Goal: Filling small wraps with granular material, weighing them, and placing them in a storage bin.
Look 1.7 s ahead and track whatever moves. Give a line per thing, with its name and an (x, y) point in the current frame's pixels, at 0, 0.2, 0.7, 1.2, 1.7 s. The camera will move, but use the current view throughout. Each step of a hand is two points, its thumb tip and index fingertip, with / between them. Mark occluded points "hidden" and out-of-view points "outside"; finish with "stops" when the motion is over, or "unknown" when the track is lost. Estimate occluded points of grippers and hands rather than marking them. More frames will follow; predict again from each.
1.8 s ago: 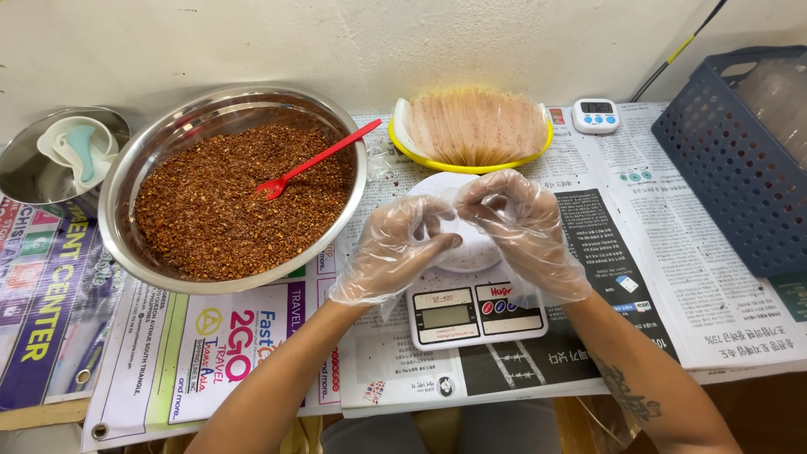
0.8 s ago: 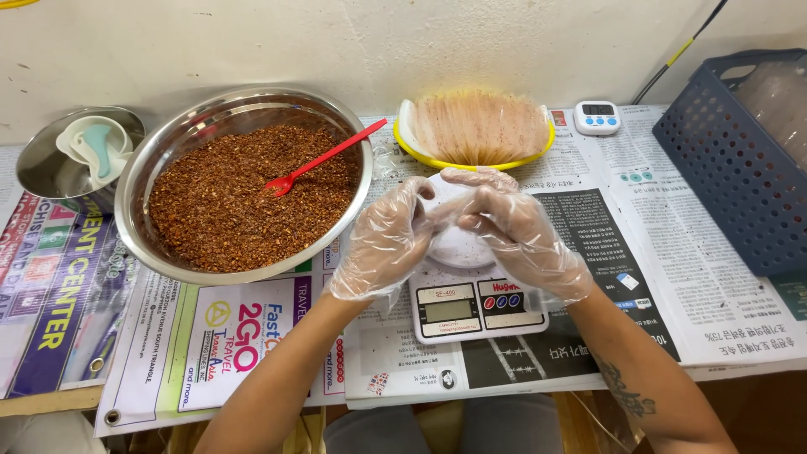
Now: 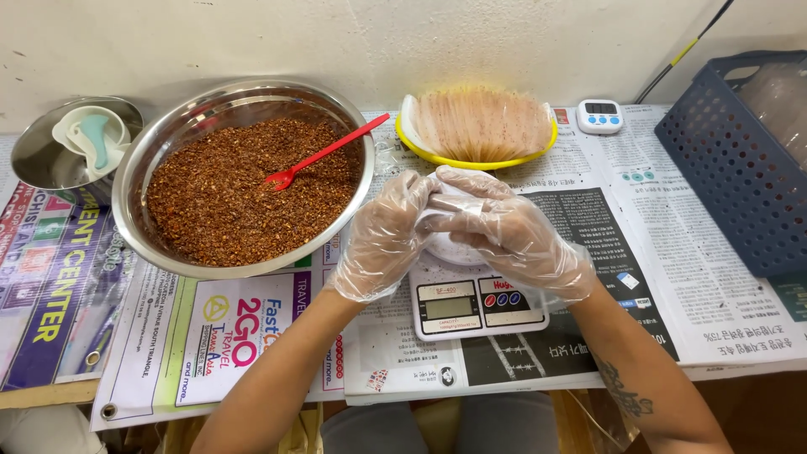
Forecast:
red plastic spoon: (328, 151) (328, 151) (328, 151) (328, 151) (308, 159)
small clear plastic pouch: (441, 208) (444, 209) (449, 220) (395, 205) (197, 122)
left hand: (435, 210)/(435, 188) (457, 207)/(440, 176) (464, 236)/(449, 221) (382, 193)/(381, 190) (191, 126)/(175, 136)
right hand: (433, 235)/(417, 215) (440, 242)/(417, 218) (423, 242)/(421, 232) (397, 245)/(369, 220) (317, 148)/(317, 155)

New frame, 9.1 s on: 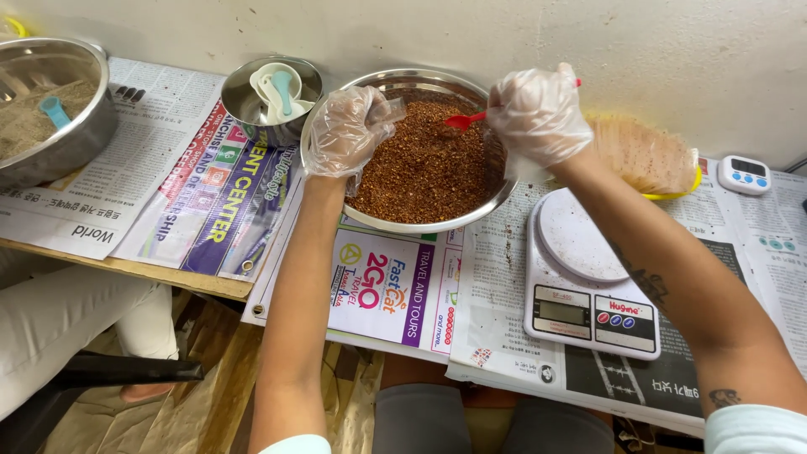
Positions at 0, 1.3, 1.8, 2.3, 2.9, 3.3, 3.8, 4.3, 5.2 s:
red plastic spoon: (484, 116) (461, 91) (457, 84) (491, 54) (484, 114) (462, 133) (492, 98) (485, 63) (493, 92)
small clear plastic pouch: (390, 112) (399, 116) (398, 113) (379, 108) (382, 109) (398, 122) (402, 126) (367, 117) (406, 117)
left hand: (383, 128)/(374, 124) (393, 136)/(393, 123) (399, 133)/(396, 121) (388, 87)/(403, 95) (404, 105)/(400, 100) (395, 131)/(394, 109) (410, 141)/(391, 135) (390, 102)/(396, 79) (403, 142)/(404, 114)
right hand: (494, 104)/(497, 122) (465, 90)/(473, 88) (472, 75)/(473, 86) (511, 33)/(510, 68) (504, 114)/(515, 117) (471, 128)/(480, 127) (495, 97)/(500, 99) (508, 47)/(513, 77) (498, 86)/(504, 88)

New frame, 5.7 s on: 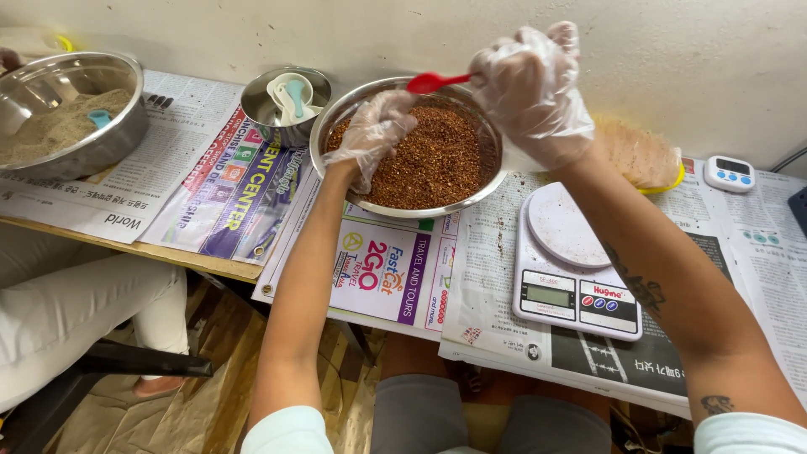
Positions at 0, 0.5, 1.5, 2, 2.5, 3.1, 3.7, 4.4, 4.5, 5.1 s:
red plastic spoon: (464, 78) (475, 151) stops
small clear plastic pouch: (395, 122) (427, 122) (577, 137) (573, 189) (581, 209) (566, 193) (585, 202) stops
left hand: (421, 118)/(413, 101) (411, 77)/(447, 72) (548, 154)/(546, 118) (574, 200)/(576, 188) (582, 216)/(587, 213) (577, 194)/(572, 195) (599, 203)/(584, 204) (586, 208)/(569, 204) (585, 204)/(569, 201) (592, 201)/(579, 199)
right hand: (482, 92)/(477, 105) (453, 119)/(450, 122) (593, 140)/(594, 132) (582, 189)/(587, 177) (581, 213)/(581, 203) (604, 210)/(618, 173) (575, 209)/(584, 204) (580, 212)/(595, 190) (582, 210)/(596, 193) (583, 211)/(587, 206)

